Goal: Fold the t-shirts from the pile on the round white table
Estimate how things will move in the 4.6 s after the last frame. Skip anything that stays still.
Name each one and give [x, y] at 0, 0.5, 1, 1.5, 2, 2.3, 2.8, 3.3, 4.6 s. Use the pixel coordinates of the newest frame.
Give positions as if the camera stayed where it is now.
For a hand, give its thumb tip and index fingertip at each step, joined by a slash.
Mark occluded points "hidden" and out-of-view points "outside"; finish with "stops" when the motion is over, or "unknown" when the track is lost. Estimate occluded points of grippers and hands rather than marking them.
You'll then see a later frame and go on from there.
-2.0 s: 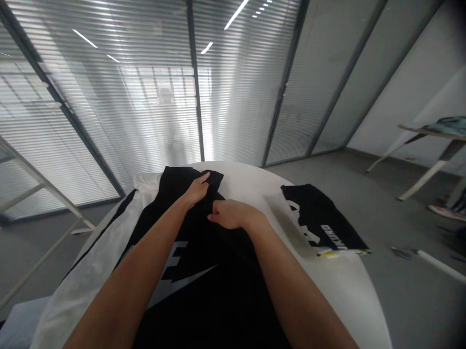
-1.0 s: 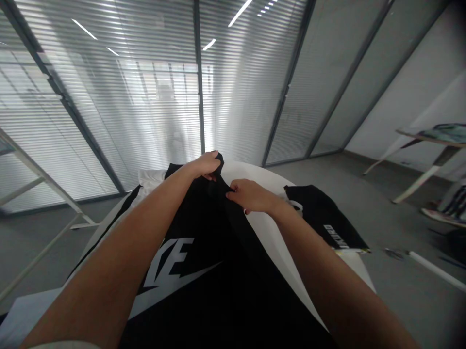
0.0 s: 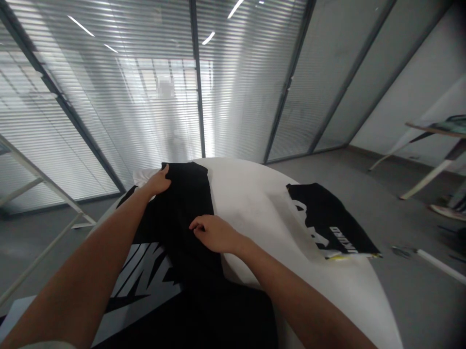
black Nike t-shirt: [186, 269] [180, 271] [182, 273] [217, 268] [232, 263] [230, 263] [231, 264] [230, 258] [232, 236]
left hand: [168, 183]/[168, 163] [165, 183]/[151, 176] [170, 193]/[166, 184] [204, 191]/[199, 180] [213, 189]/[210, 189] [207, 189]/[200, 181] [212, 204]/[211, 194] [206, 198]/[203, 188] [212, 236]/[215, 223]
right hand: [198, 231]/[190, 229] [213, 217]/[210, 206] [214, 215]/[208, 212] [244, 204]/[238, 204] [262, 207]/[255, 203] [249, 208]/[244, 200] [258, 213]/[251, 212] [256, 203]/[249, 200] [248, 229]/[248, 216]

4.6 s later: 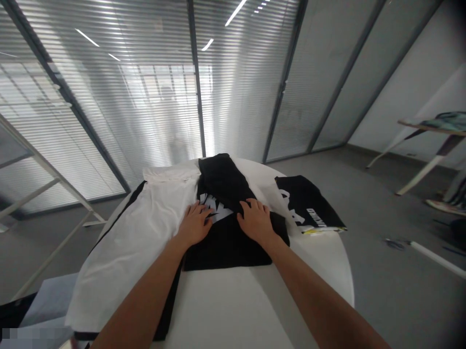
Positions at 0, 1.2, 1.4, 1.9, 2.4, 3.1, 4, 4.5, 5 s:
black Nike t-shirt: [227, 219] [227, 227] [229, 230] [227, 226] stops
left hand: [211, 219]/[214, 210] [216, 226]/[218, 214] [217, 229]/[220, 216] [215, 224]/[218, 212] [216, 227]/[220, 216] [214, 215]/[218, 203] [205, 221]/[214, 213] [199, 223]/[206, 204] [199, 224]/[207, 211]
right hand: [240, 213]/[241, 203] [238, 223]/[238, 217] [238, 223]/[237, 217] [234, 224]/[230, 215] [249, 224]/[248, 221] [230, 224]/[230, 225] [222, 252]/[219, 245] [227, 246]/[231, 245] [234, 225]/[235, 220]

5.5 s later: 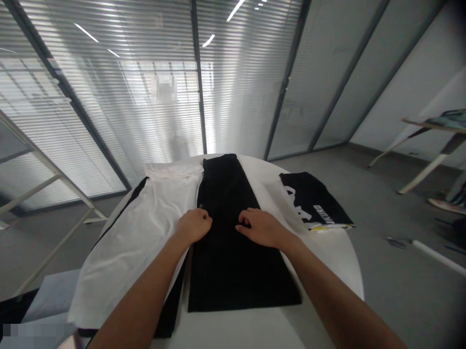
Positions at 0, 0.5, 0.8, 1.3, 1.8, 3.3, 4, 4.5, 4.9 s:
black Nike t-shirt: [232, 240] [235, 257] [236, 262] [242, 268] [242, 266] [238, 268] [239, 271] stops
left hand: [207, 217]/[208, 220] [208, 221]/[213, 229] [211, 214]/[213, 209] [213, 205]/[209, 210] [207, 195]/[205, 198] [214, 200]/[212, 194] [212, 197]/[210, 190] [214, 200]/[211, 203] [215, 201]/[215, 199]
right hand: [238, 227]/[239, 221] [236, 224]/[237, 222] [236, 230]/[232, 219] [236, 231]/[235, 227] [238, 236]/[233, 232] [244, 209]/[243, 205] [252, 206]/[251, 198] stops

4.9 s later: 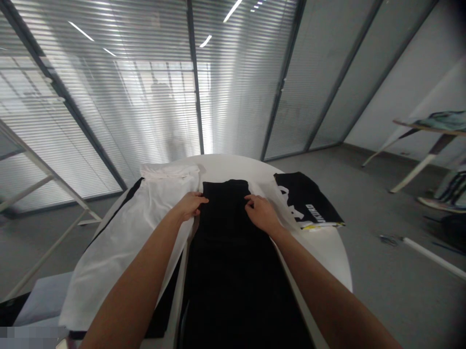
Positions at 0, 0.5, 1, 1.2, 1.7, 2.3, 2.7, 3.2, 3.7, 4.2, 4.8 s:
left hand: [210, 201]/[210, 199] [208, 204]/[208, 195] [206, 201]/[208, 190] [206, 201]/[208, 189] [207, 201]/[208, 197] [204, 198]/[208, 199] [204, 205]/[212, 198] [204, 200]/[209, 193] [204, 199]/[197, 196] [206, 205]/[204, 199] [208, 199]/[210, 187]
right hand: [249, 206]/[245, 198] [250, 207]/[246, 195] [252, 196]/[249, 193] [254, 196]/[256, 187] [252, 199]/[250, 192] [256, 202]/[257, 199] [251, 207]/[241, 200] [252, 212]/[238, 206] [240, 213]/[234, 206] [248, 224]/[236, 222] [244, 209]/[238, 201]

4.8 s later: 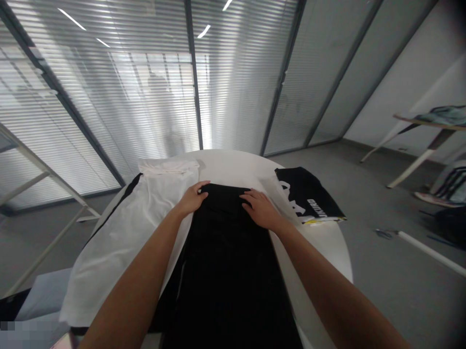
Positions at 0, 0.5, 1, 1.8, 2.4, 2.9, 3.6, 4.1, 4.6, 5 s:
left hand: [208, 194]/[211, 183] [206, 197]/[211, 184] [219, 201]/[218, 191] [210, 194]/[208, 187] [209, 193]/[211, 184] [211, 196]/[210, 186] [207, 200]/[206, 192] [205, 191]/[203, 184] [200, 186]/[200, 178] [195, 185]/[199, 182]
right hand: [245, 204]/[239, 197] [238, 211]/[231, 200] [235, 217]/[228, 205] [237, 203]/[238, 210] [251, 198]/[255, 189] [249, 199]/[254, 191] [252, 199]/[254, 199] [254, 188]/[254, 185] [260, 186]/[262, 186] [263, 195]/[258, 192]

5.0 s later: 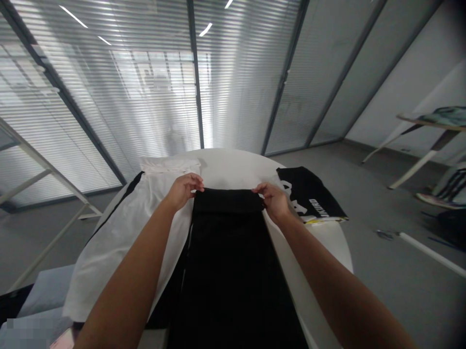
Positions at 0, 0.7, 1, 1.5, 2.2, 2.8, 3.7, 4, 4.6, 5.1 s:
black Nike t-shirt: [231, 270] [231, 272] [232, 271] [230, 270] [230, 270] [230, 269] [230, 255] [230, 234] stops
left hand: [196, 184]/[201, 181] [209, 190]/[212, 192] [225, 197]/[225, 191] [231, 206]/[228, 192] [217, 196]/[213, 191] [199, 196]/[203, 192] [204, 189]/[202, 177] [203, 186]/[203, 174] [197, 183]/[205, 181] [208, 190]/[210, 192]
right hand: [264, 194]/[259, 191] [256, 202]/[244, 198] [247, 200]/[241, 193] [235, 209]/[233, 197] [248, 198]/[254, 190] [252, 198]/[254, 188] [254, 188]/[260, 177] [260, 186]/[267, 171] [264, 193]/[256, 192] [255, 197]/[249, 195]

